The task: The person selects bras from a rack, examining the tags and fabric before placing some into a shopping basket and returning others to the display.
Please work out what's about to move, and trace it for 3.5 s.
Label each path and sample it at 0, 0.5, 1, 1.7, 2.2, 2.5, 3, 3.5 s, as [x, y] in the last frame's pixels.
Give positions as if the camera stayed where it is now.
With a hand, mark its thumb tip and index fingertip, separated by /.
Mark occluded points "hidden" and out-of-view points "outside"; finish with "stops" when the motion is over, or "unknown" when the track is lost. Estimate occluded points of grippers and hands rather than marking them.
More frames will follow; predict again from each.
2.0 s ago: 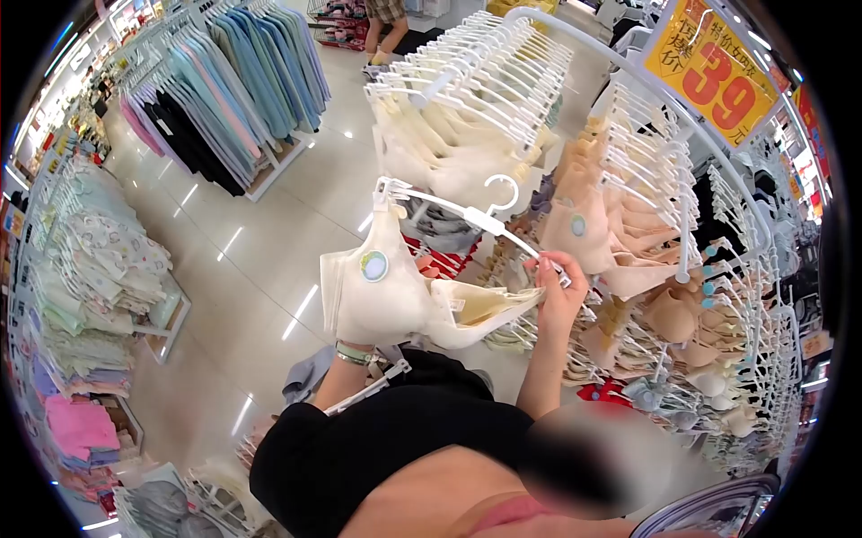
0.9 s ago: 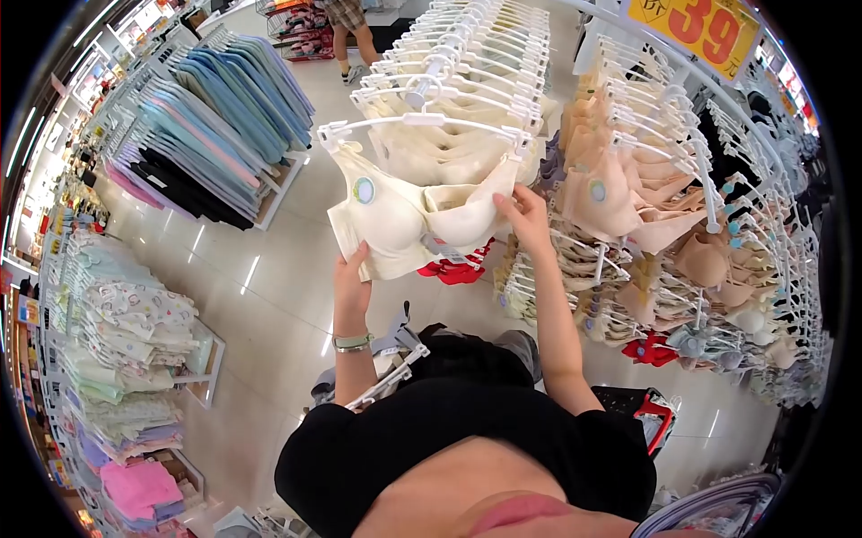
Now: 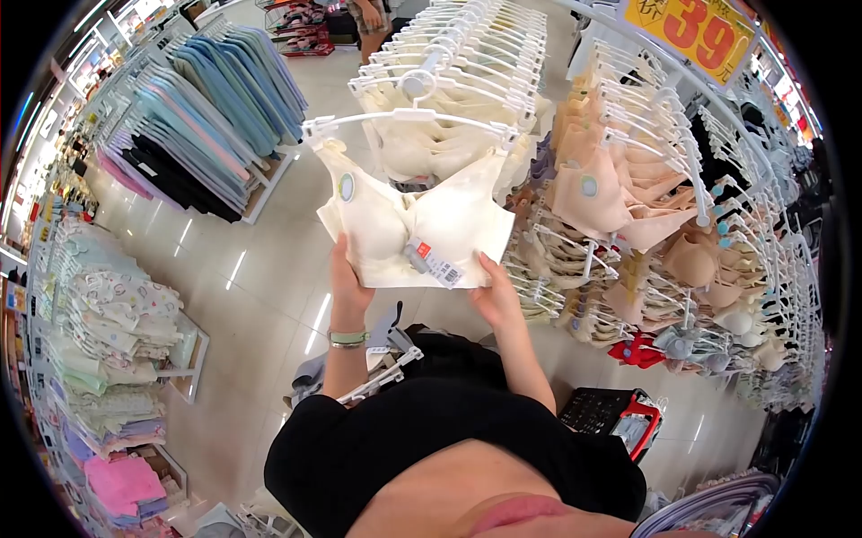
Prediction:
cream seamless bra on hanger: [418, 226] [425, 219] [440, 213] [429, 174] [413, 164] [426, 157] [436, 181] [436, 181]
gray lace bra on hanger: [366, 347] [364, 345] [361, 344] [370, 331] [389, 291] [379, 314] [425, 308] [614, 328]
beige lace bra on hanger: [380, 377] [375, 373] [372, 372] [312, 340] [340, 297] [333, 323] [350, 336] [451, 393]
left hand: [347, 235]/[362, 221] [362, 224]/[374, 215] [369, 232]/[363, 219] [461, 181]/[451, 134] [476, 141]/[468, 102] [477, 139]/[473, 107] [507, 255]/[508, 243] [518, 270]/[529, 278]
right hand: [482, 254]/[471, 244] [482, 250]/[485, 239] [497, 255]/[490, 252] [488, 275]/[488, 255] [498, 283]/[498, 265] [422, 336]/[414, 321] [475, 332]/[477, 325] [634, 363]/[638, 355]

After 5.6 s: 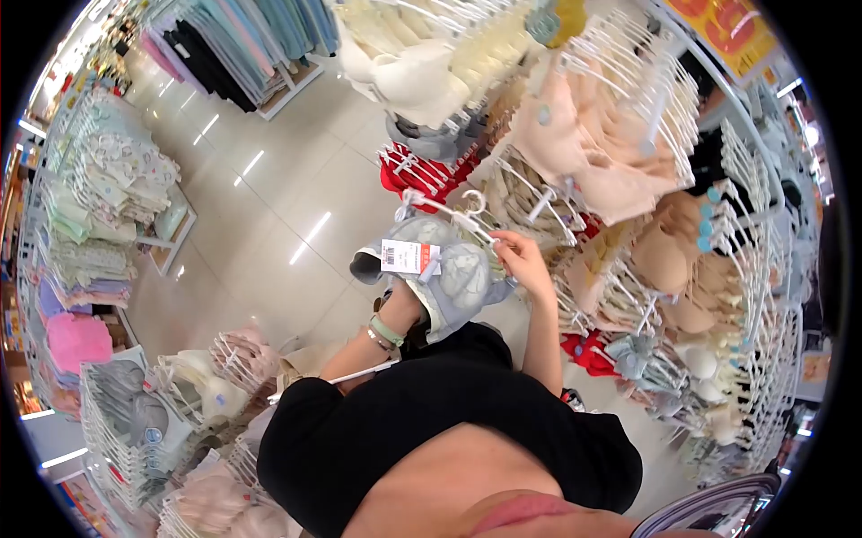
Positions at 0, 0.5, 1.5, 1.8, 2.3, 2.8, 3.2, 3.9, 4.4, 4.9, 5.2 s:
gray lace bra on hanger: [442, 276] [378, 199] [392, 137] [410, 140] stops
beige lace bra on hanger: [318, 366] [132, 194] [119, 133] [204, 155] [316, 170] [639, 318] [671, 450] [677, 472] [659, 467] [620, 345] [625, 262]
left hand: [423, 257]/[448, 250] [319, 190]/[346, 172] [327, 179]/[345, 181] [304, 147]/[316, 147] [391, 162]/[398, 165] [538, 325]/[536, 341] [543, 313]/[547, 316] [597, 369]/[611, 375] [473, 332]/[502, 321] [428, 273]/[455, 266] [452, 253]/[470, 252]
right hand: [497, 245]/[491, 238] [417, 152]/[417, 148] [428, 136]/[434, 126] [314, 225]/[316, 219] [359, 234]/[360, 235] [587, 360]/[591, 359] [652, 455]/[644, 451] [631, 442]/[627, 439] [586, 328]/[580, 327] [557, 244]/[554, 245] [548, 237]/[544, 236]

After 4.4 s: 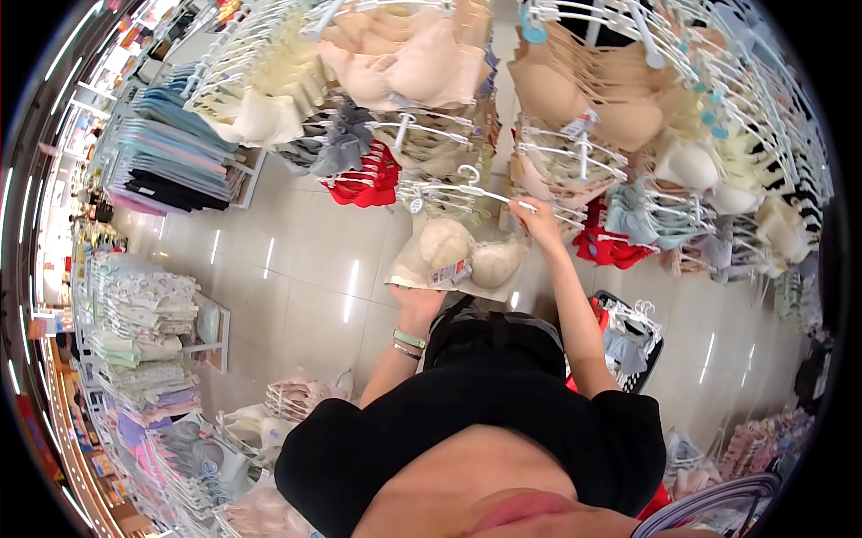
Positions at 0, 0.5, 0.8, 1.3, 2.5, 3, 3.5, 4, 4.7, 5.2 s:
beige lace bra on hanger: [461, 256] [358, 164] [336, 109] [380, 98] hidden hidden hidden hidden hidden hidden
black shopping basket with red handle: [624, 343] [624, 343] [624, 343] [624, 343] [615, 361] [619, 370] [640, 380] [660, 384] [683, 377] [691, 380]
left hand: [394, 265]/[423, 243] [357, 241]/[380, 225] [367, 215]/[385, 207] [172, 209]/[157, 168] [301, 443]/[197, 370] outside [716, 520]/outside unknown
right hand: [512, 204]/[510, 208] [443, 151]/[446, 155] [442, 153]/[443, 156] [510, 230]/[516, 233] [579, 352]/[578, 358] [583, 351]/[581, 358] [606, 374]/[605, 380] [623, 387]/[622, 392] [644, 396]/[644, 401] [650, 398]/[649, 402]

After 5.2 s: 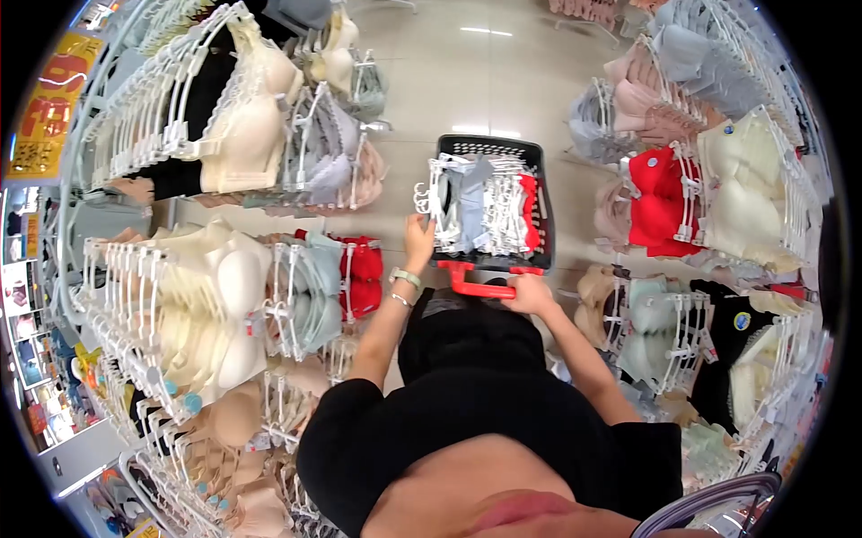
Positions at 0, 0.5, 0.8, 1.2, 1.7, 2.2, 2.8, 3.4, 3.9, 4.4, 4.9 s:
black shopping basket with red handle: [492, 206] [484, 195] [483, 195] [483, 196] [485, 196] [491, 205] [493, 199] [484, 193] [500, 163] stops
light blue lace bra on hanger: [470, 202] [470, 202] [470, 202] [470, 202] [479, 199] [534, 193] [435, 244] [391, 241] [402, 217] [444, 225] [431, 255]
bunch of pale bras on white hangers: [443, 202] [443, 202] [450, 201] [452, 203] [458, 202] [507, 197] [382, 250] [360, 264] [386, 247] [370, 249] [340, 200]
left hand: [434, 221]/[423, 217] [439, 215]/[432, 209] [457, 214]/[441, 202] [451, 208]/[442, 207] [461, 202]/[464, 202] [510, 212]/[514, 204] [385, 339]/[391, 274] [370, 342]/[362, 307] [408, 320]/[384, 274] [383, 315]/[367, 281] [355, 299]/[363, 269]
right hand: [507, 300]/[515, 292] [507, 301]/[516, 294] [506, 300]/[515, 293] [506, 300]/[516, 293] [506, 301]/[515, 292] [506, 297]/[516, 288] [503, 288]/[513, 280] [504, 271]/[515, 263] [440, 328]/[437, 313] [463, 322]/[448, 309] [594, 334]/[563, 312]

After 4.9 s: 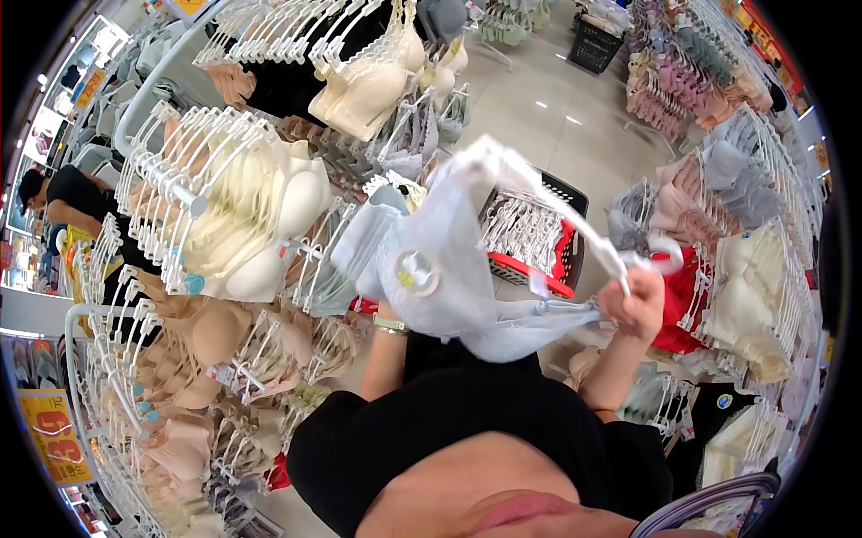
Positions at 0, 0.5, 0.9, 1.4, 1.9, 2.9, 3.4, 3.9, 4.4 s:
light blue lace bra on hanger: [458, 276] [484, 258] [488, 257] [498, 239] [552, 207] [561, 323] [594, 389] [576, 485] outside
bunch of pale bras on white hangers: [393, 199] [416, 248] [412, 253] [410, 243] [474, 147] [572, 221] [547, 322] [472, 390] [466, 472]
ivory bra with tag on hanger: hidden hidden hidden hidden hidden hidden [557, 343] [495, 382] hidden
left hand: [402, 262]/[417, 243] [401, 251]/[440, 231] [413, 257]/[460, 249] [411, 257]/[451, 252] [461, 203]/[501, 201] [512, 265]/[548, 287] [532, 303]/[570, 329] [468, 390]/[519, 394] [478, 477]/[486, 481]
right hand: [631, 303]/[608, 285] [588, 250]/[574, 236] [585, 256]/[574, 243] [588, 242]/[577, 236] [621, 235]/[609, 233] [570, 380]/[563, 377] [566, 449]/[564, 440] outside/[538, 533] outside

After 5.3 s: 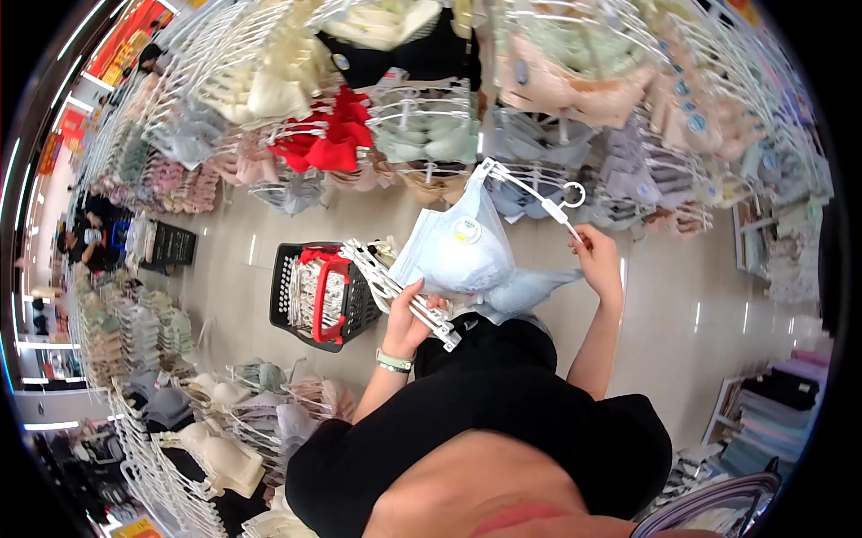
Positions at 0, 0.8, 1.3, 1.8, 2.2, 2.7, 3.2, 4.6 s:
light blue lace bra on hanger: [478, 262] [507, 222] [552, 189] [537, 162] [537, 147] [548, 154] stops
bunch of pale bras on white hangers: [397, 293] [431, 248] [475, 256] [470, 275] [480, 256] [491, 224] [491, 221] [464, 214]
ivory bra with tag on hanger: hidden hidden [486, 239] [474, 257] [487, 238] [494, 206] [512, 186] [558, 196]
left hand: [415, 280]/[424, 289] [441, 238]/[445, 243] [466, 249]/[473, 234] [457, 270]/[459, 258] [474, 250]/[479, 239] [521, 221]/[529, 214] [527, 226]/[540, 226] [500, 235]/[507, 236]
right hand: [578, 240]/[574, 234] [578, 169]/[581, 189] [576, 148]/[586, 164] [563, 134]/[572, 145] [574, 132]/[578, 130] [538, 211]/[529, 214] [531, 208]/[521, 207] [627, 156]/[602, 156]

